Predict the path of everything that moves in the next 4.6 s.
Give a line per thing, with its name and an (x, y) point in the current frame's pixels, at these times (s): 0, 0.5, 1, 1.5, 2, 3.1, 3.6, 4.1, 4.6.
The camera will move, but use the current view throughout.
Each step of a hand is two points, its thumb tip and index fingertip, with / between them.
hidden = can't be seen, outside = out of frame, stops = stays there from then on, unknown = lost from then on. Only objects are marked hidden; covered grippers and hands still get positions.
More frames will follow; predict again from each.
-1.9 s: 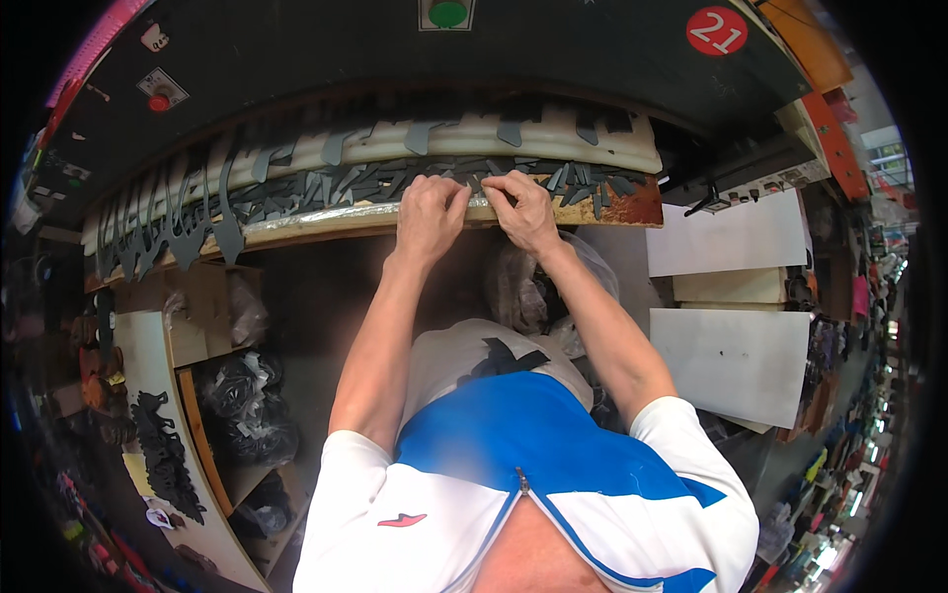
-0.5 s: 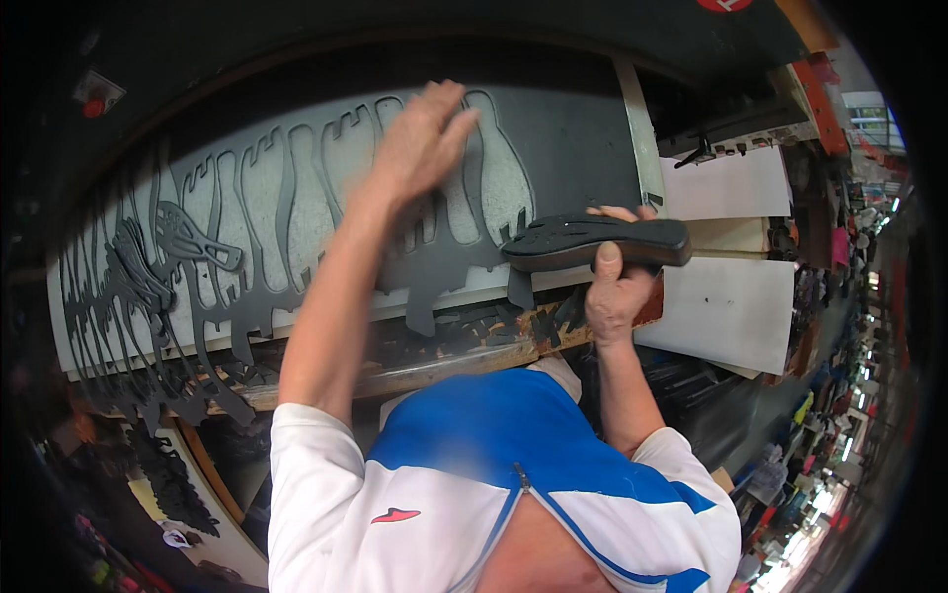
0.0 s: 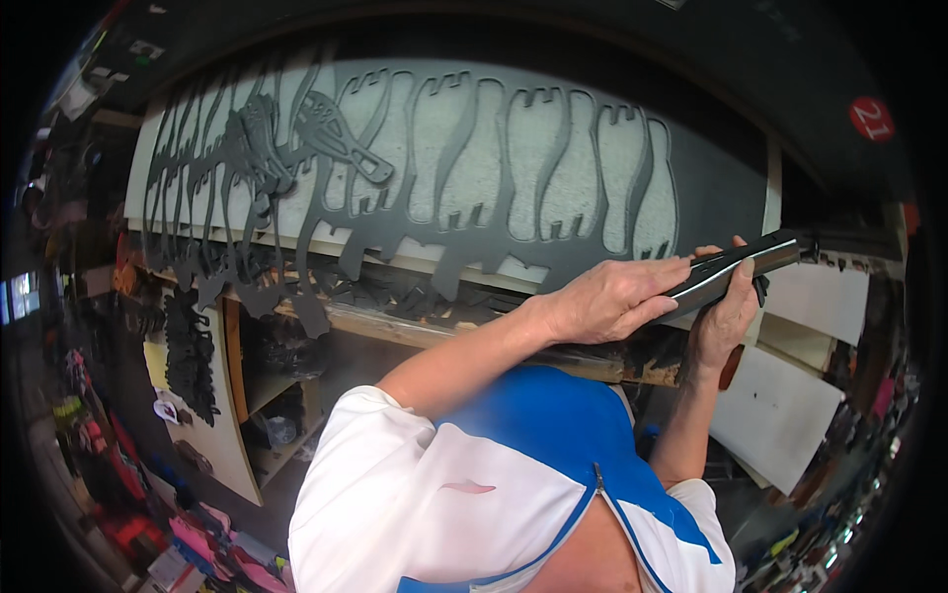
wooden-backed cutting die: (736, 277) (697, 277) (700, 299) (662, 217) (627, 205) (629, 157) (647, 171) (655, 171) hidden
sliding press table with white cutting board: (444, 185) (444, 185) (444, 185) (444, 185) (444, 185) (457, 186) (469, 182) (474, 165) (457, 145)
gray slotted cut piece: (726, 261) (567, 218) (328, 116) (335, 105) stops
left hand: (662, 302)/(684, 268) (535, 206)/(536, 208) (262, 103)/(276, 88) (568, 191)/(587, 160) (532, 298)/(537, 286) (485, 322)/(497, 313) (504, 308)/(511, 300) (525, 285)/(528, 278) (545, 201)/(531, 205)
right hand: (749, 261)/(725, 234) (709, 241)/(687, 241) (709, 303)/(703, 257) (664, 249)/(649, 209) (604, 204)/(629, 150) (609, 217)/(631, 177) (630, 212)/(649, 175) (642, 196)/(675, 163) (570, 38)/(568, 37)

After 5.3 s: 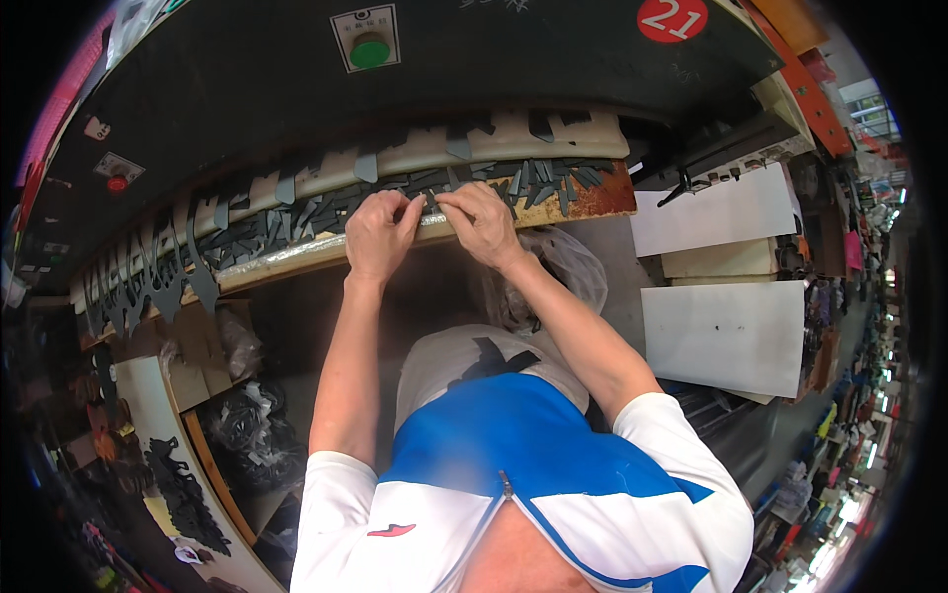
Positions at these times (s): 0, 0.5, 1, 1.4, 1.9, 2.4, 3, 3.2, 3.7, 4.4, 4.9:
wooden-backed cutting die: hidden hidden (500, 178) (518, 192) (588, 193) (624, 233) (538, 183) (527, 186) (529, 183) (525, 154) (519, 125)
sliding press table with white cutting board: (341, 178) (347, 179) (358, 259) (358, 259) (358, 259) (358, 259) (358, 259) (358, 259) (358, 259) (365, 227) (342, 200)
gray sheet with cutouts: (311, 160) (311, 160) (311, 160) (330, 302) (349, 298) (349, 298) (356, 285) (346, 287) (333, 292) (308, 196) (308, 196)
gray slotted cut piece: hidden hidden hidden hidden (570, 168) (268, 197) (269, 235) stops
left hand: (419, 199)/(404, 210) (424, 226)/(407, 239) (439, 207)/(443, 196) (450, 152)/(456, 128) (555, 191)/(578, 172) (222, 185)/(234, 177) (484, 149)/(486, 119) (495, 147)/(505, 116) (481, 141)/(484, 115) (419, 311)/(423, 300) (411, 274)/(406, 273)
right hand: (448, 207)/(444, 200) (462, 236)/(455, 231) (506, 181)/(524, 140) (486, 155)/(507, 103) (545, 236)/(601, 153) (587, 269)/(638, 175) (545, 237)/(567, 187) (518, 243)/(555, 187) (530, 239)/(555, 184) (521, 193)/(549, 149) (518, 150)/(546, 115)

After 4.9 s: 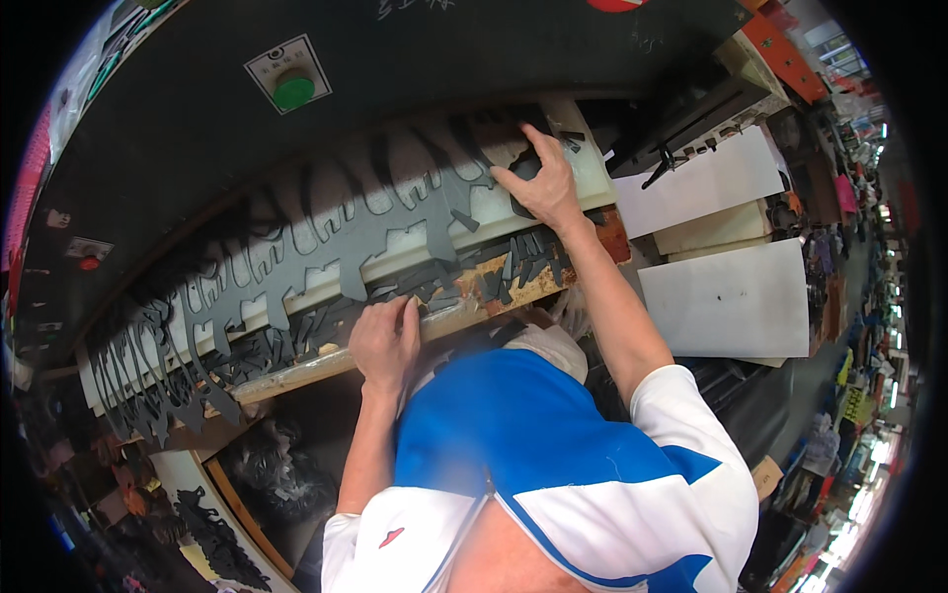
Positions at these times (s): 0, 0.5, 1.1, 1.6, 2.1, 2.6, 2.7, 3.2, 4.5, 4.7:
wooden-backed cutting die: (496, 141) hidden hidden (523, 166) (523, 203) (550, 203) (590, 228) (608, 249) (549, 196) (535, 197)
sliding press table with white cutting board: (333, 237) (333, 218) (327, 242) (338, 287) (386, 283) stops
gray sheet with cutouts: (318, 259) (318, 259) (318, 259) (318, 259) (318, 259) (335, 339) (341, 345) (357, 376) (357, 376) (446, 282)
gray slotted cut piece: hidden hidden hidden hidden hidden hidden hidden (595, 242) (224, 317) (224, 317)
left hand: (411, 303)/(406, 303) (393, 237)/(388, 245) (431, 262)/(422, 266) (446, 341)/(438, 342) (472, 195)/(470, 177) (456, 169)/(458, 146) (457, 167)/(458, 145) (552, 320)/(561, 270) (411, 190)/(415, 170) (496, 151)/(500, 127)
right hand: (498, 167)/(521, 127) (310, 96)/(305, 91) (447, 259)/(438, 252) (468, 333)/(461, 327) (514, 197)/(538, 177) (547, 207)/(565, 185) (579, 231)/(598, 206) (611, 260)/(610, 245) (572, 204)/(545, 195) (559, 245)/(572, 202)

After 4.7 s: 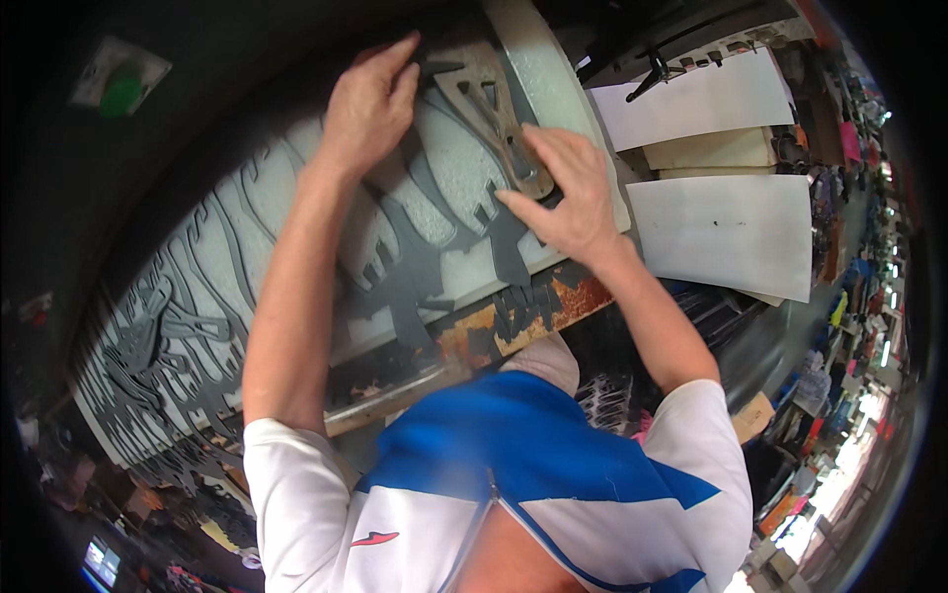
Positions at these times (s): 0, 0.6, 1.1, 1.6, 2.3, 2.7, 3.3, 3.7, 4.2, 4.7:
wooden-backed cutting die: (492, 116) (486, 109) (498, 88) (498, 88) (498, 88) (498, 88) (498, 88) (513, 124) (592, 131) (656, 168)
sliding press table with white cutting board: (318, 245) (318, 245) (328, 237) (302, 297) (327, 219) (334, 223) (322, 256) (317, 246) stops
gray sheet with cutouts: (338, 282) (343, 308) (322, 307) (322, 307) (322, 307) (322, 307) (322, 307) (322, 307) (299, 343) (306, 320)
left hand: (409, 68)/(415, 33) (403, 85)/(418, 47) (386, 344)/(392, 329) (405, 377)/(397, 389) (412, 311)/(395, 318) (450, 333)/(434, 340) (460, 404)/(444, 412) (417, 143)/(418, 110) (415, 101)/(419, 71) (474, 412)/(510, 258)
right hand: (513, 192)/(530, 132) (513, 202)/(534, 142) (551, 231)/(566, 209) (559, 220)/(558, 209) (457, 321)/(452, 312) (487, 345)/(475, 335) (504, 411)/(494, 404) (482, 117)/(506, 53) (575, 174)/(606, 87) (538, 339)/(634, 213)

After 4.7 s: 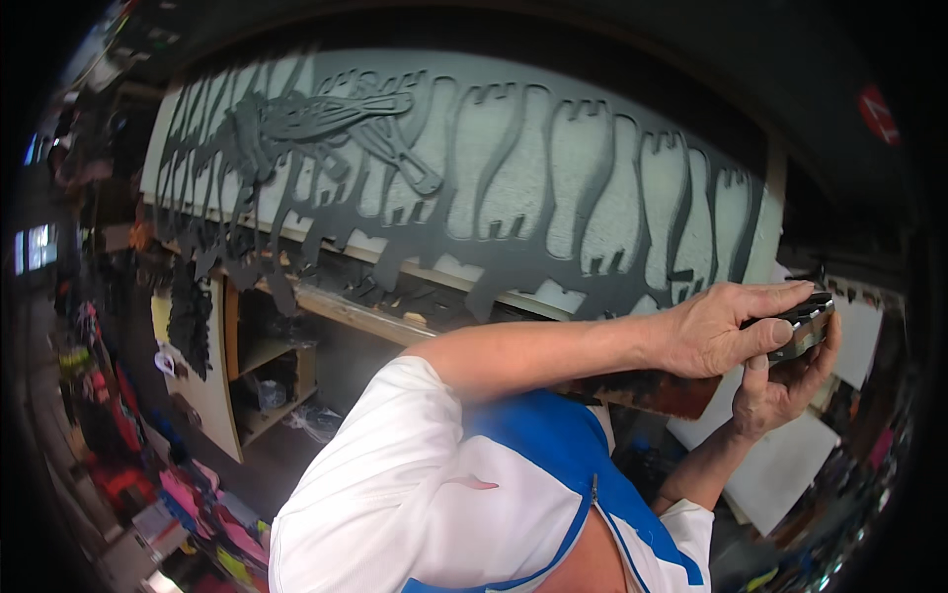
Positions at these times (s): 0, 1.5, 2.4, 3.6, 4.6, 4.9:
wooden-backed cutting die: (795, 331) (526, 210) stops
gray sheet with cutouts: (430, 245) (430, 245) (430, 245) (430, 245) (430, 245) (268, 165)
stack of gray cut pieces: (252, 136) (203, 136) (193, 139) (127, 256) (165, 335) (168, 338)
gray slotted cut piece: (788, 307) (247, 114) (305, 119) (133, 227) hidden hidden
left hand: (783, 334)/(802, 286) (228, 114)/(205, 106) (207, 125)/(213, 119) (127, 255)/(129, 235) (164, 325)/(165, 338) (153, 327)/(155, 344)
right hand: (759, 346)/(831, 317) (247, 131)/(262, 100) (300, 135)/(327, 116) (147, 240)/(147, 204) (168, 271)/(171, 261) (172, 249)/(171, 241)

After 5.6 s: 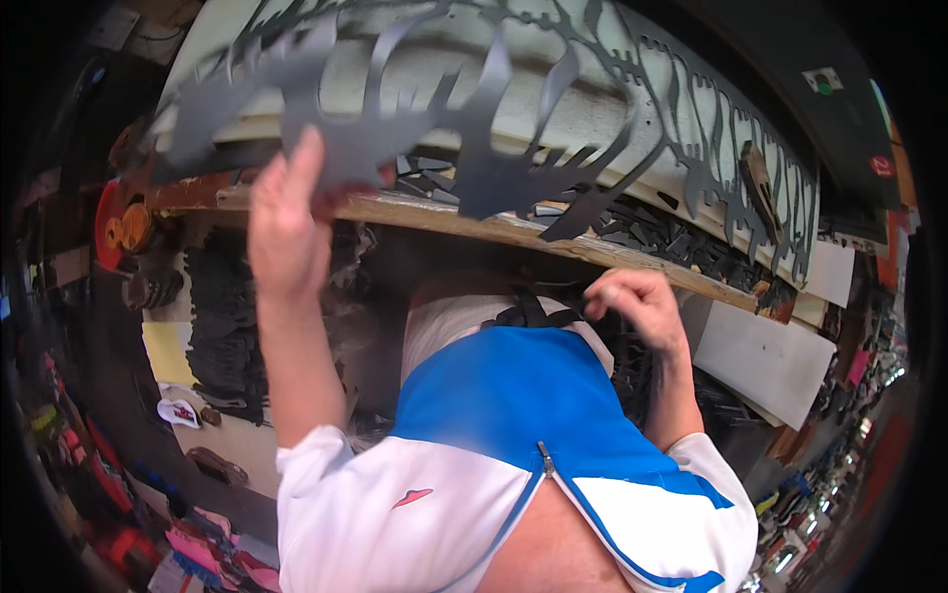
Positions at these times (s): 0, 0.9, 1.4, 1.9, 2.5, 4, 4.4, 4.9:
gray sheet with cutouts: (548, 104) (594, 103) (606, 121) stops
bunch of small gray scraps: (437, 178) (463, 181) (613, 216) (685, 241) (724, 258) (780, 287) (787, 282) (796, 286)
left hand: (306, 135)/(358, 130) (439, 156)/(454, 115) (652, 257)/(655, 216) (725, 278)/(742, 244) (756, 288)/(772, 267) (803, 311)/(811, 305) (811, 306)/(818, 302) (818, 308)/(827, 305)
right hand: (593, 286)/(580, 291) (489, 204)/(485, 185) (677, 259)/(686, 254) (743, 275)/(747, 273) (765, 283)/(768, 278) (810, 314)/(809, 314) (815, 309)/(816, 309) (821, 305)/(824, 305)

